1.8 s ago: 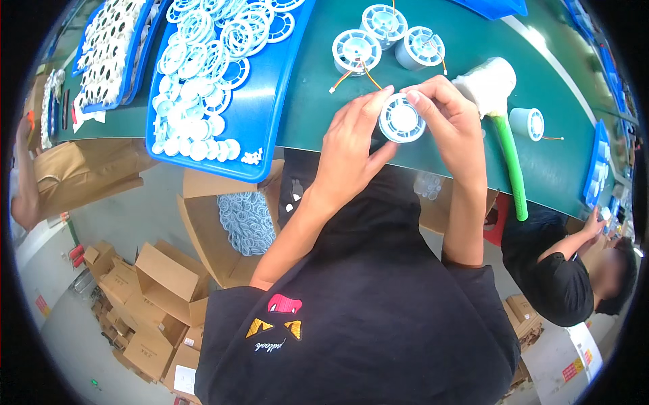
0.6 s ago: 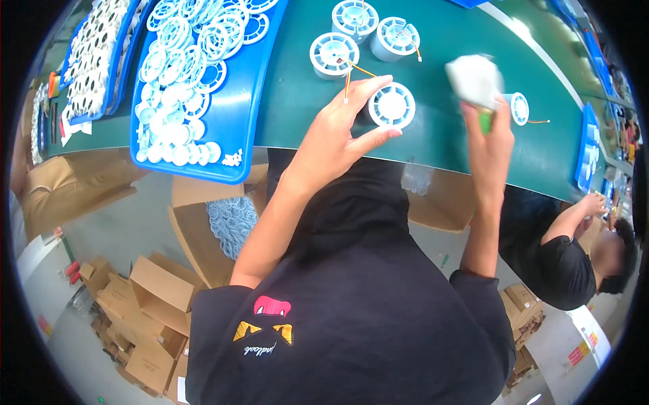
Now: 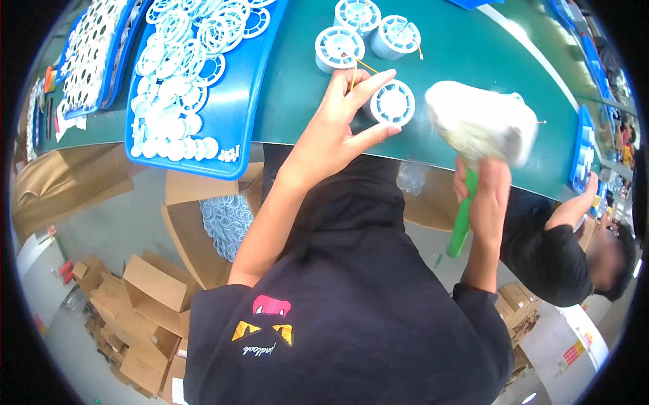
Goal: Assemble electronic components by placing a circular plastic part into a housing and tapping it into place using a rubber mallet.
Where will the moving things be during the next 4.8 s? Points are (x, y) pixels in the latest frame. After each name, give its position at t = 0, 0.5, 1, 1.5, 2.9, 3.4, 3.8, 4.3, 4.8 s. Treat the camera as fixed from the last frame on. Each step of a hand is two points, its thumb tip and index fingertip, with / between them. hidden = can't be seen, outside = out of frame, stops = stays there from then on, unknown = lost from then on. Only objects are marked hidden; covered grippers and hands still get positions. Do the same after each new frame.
light blue cylindrical housing with wire: (391, 103) (390, 102) (387, 107) (384, 108) (476, 94) stops
light blue cylindrical housing with wire: (339, 50) (339, 50) (339, 50) (339, 50) (336, 49) (306, 95) (311, 97) (316, 99) (316, 102)
white mallet with green handle: (478, 142) (464, 135) (467, 140) (464, 120) (416, 103) stops
left hand: (394, 134)/(394, 75) (393, 128)/(379, 65) (389, 132)/(377, 67) (392, 137)/(378, 65) (361, 71)/(328, 20) (346, 101)/(304, 67) (347, 113)/(320, 64) (353, 115)/(333, 67) (347, 116)/(330, 71)
right hand: (481, 154)/(460, 148) (474, 143)/(452, 144) (494, 149)/(455, 152) (500, 127)/(465, 133) (424, 126)/(440, 95) (346, 78)/(355, 73) (259, 100)/(239, 88) (211, 145)/(198, 137) (337, 101)/(342, 96)

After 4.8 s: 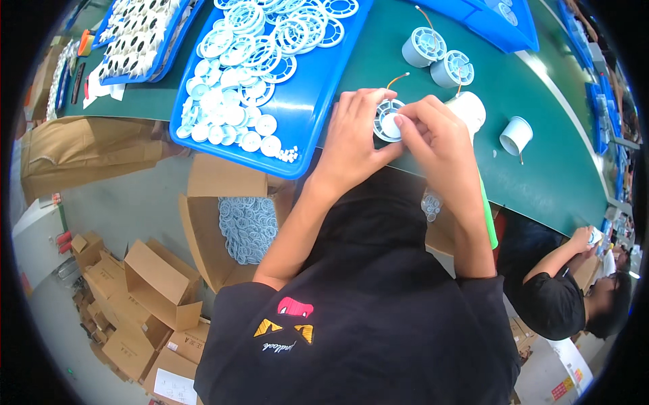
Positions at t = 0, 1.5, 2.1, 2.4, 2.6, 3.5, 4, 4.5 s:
light blue cylindrical housing with wire: (388, 120) (389, 122) (392, 121) (391, 121) (395, 121) (402, 116) (399, 115) (406, 119)
white mallet with green handle: (471, 122) (471, 122) (459, 141) (467, 138) (465, 142) (503, 142) (507, 108) (459, 76)
small white round cap: (391, 125) (390, 120) (393, 121) (392, 121) (396, 121) (404, 116) (402, 115) (407, 118)
light blue spoked plastic ring: hidden (390, 120) (393, 121) (392, 121) (396, 121) (404, 116) (402, 115) (407, 118)
left hand: (399, 137)/(392, 94) (383, 143)/(380, 98) (405, 146)/(380, 99) (400, 147)/(384, 94) (405, 152)/(391, 96) (408, 147)/(378, 84) (409, 140)/(376, 79) (411, 140)/(373, 72)
right hand: (399, 122)/(402, 119) (388, 144)/(399, 99) (453, 161)/(475, 141) (460, 155)/(472, 137) (472, 160)/(460, 151) (487, 149)/(464, 145) (510, 119)/(479, 122) (463, 85)/(454, 83)

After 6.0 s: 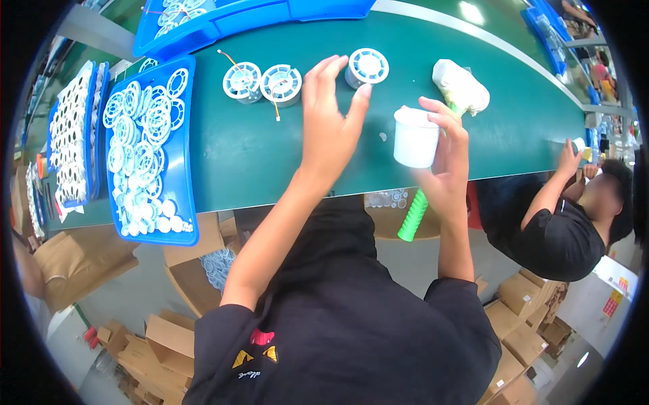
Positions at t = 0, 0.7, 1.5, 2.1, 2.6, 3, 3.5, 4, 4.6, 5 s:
light blue cylindrical housing with wire: (416, 138) (414, 140) (445, 110) (410, 153) (427, 114) stops
light blue cylindrical housing with wire: (243, 82) (243, 82) (243, 82) (243, 82) (243, 82) (247, 81) (258, 164) (264, 166) (279, 163) (272, 167)
light blue cylindrical housing with wire: (281, 85) (281, 85) (281, 85) (281, 85) (281, 85) (284, 76) (346, 40) stops
left hand: (366, 93)/(345, 61) (397, 161)/(387, 133) (362, 169)/(358, 153) (342, 166)/(340, 154) (345, 152)/(345, 131) (277, 95)/(224, 61) (285, 168)/(248, 130) (289, 167)/(250, 139) (298, 173)/(259, 139) (293, 181)/(258, 147)
right hand: (405, 158)/(428, 114) (421, 166)/(434, 117) (441, 95)/(452, 88) (404, 148)/(414, 127) (412, 120)/(430, 98) (424, 134)/(453, 107) (257, 154)/(252, 139) (303, 139)/(299, 137) (189, 208)/(174, 202) (176, 214)/(163, 206)

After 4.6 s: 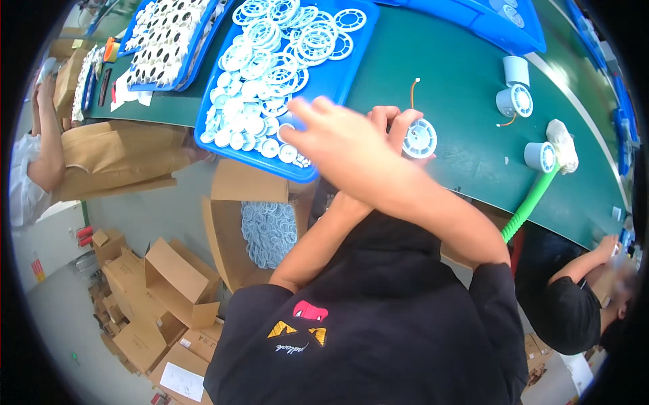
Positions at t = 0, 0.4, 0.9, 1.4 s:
light blue cylindrical housing with wire: (418, 140) (413, 141) (407, 131) (400, 135)
left hand: (424, 157)/(411, 111) (419, 162)/(411, 116) (411, 150)/(401, 108) (411, 149)/(400, 110)
right hand: (312, 142)/(298, 128) (275, 145)/(266, 130) (415, 120)/(412, 112) (377, 90)/(378, 70)

